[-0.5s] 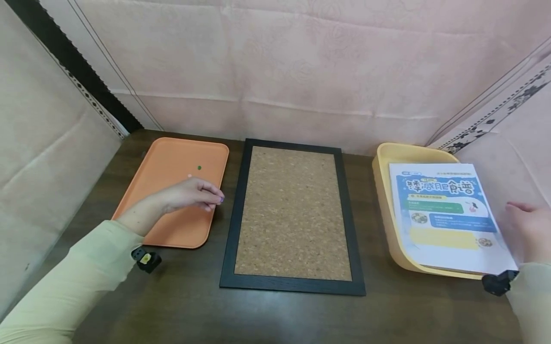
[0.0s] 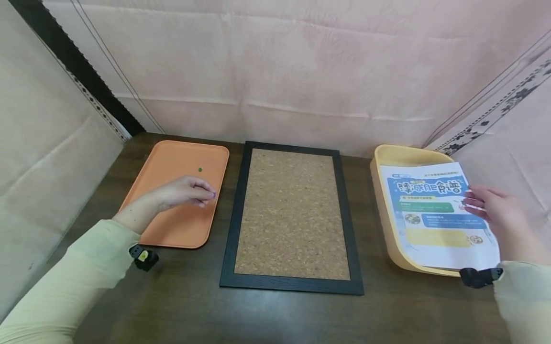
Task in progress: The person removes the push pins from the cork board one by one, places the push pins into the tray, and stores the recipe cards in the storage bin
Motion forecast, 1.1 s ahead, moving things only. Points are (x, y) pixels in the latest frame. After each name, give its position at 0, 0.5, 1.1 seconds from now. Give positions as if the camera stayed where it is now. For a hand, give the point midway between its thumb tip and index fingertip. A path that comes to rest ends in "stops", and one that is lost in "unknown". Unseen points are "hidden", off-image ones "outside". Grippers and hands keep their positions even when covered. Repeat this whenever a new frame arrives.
left hand: (211, 196) (195, 191) (193, 198)

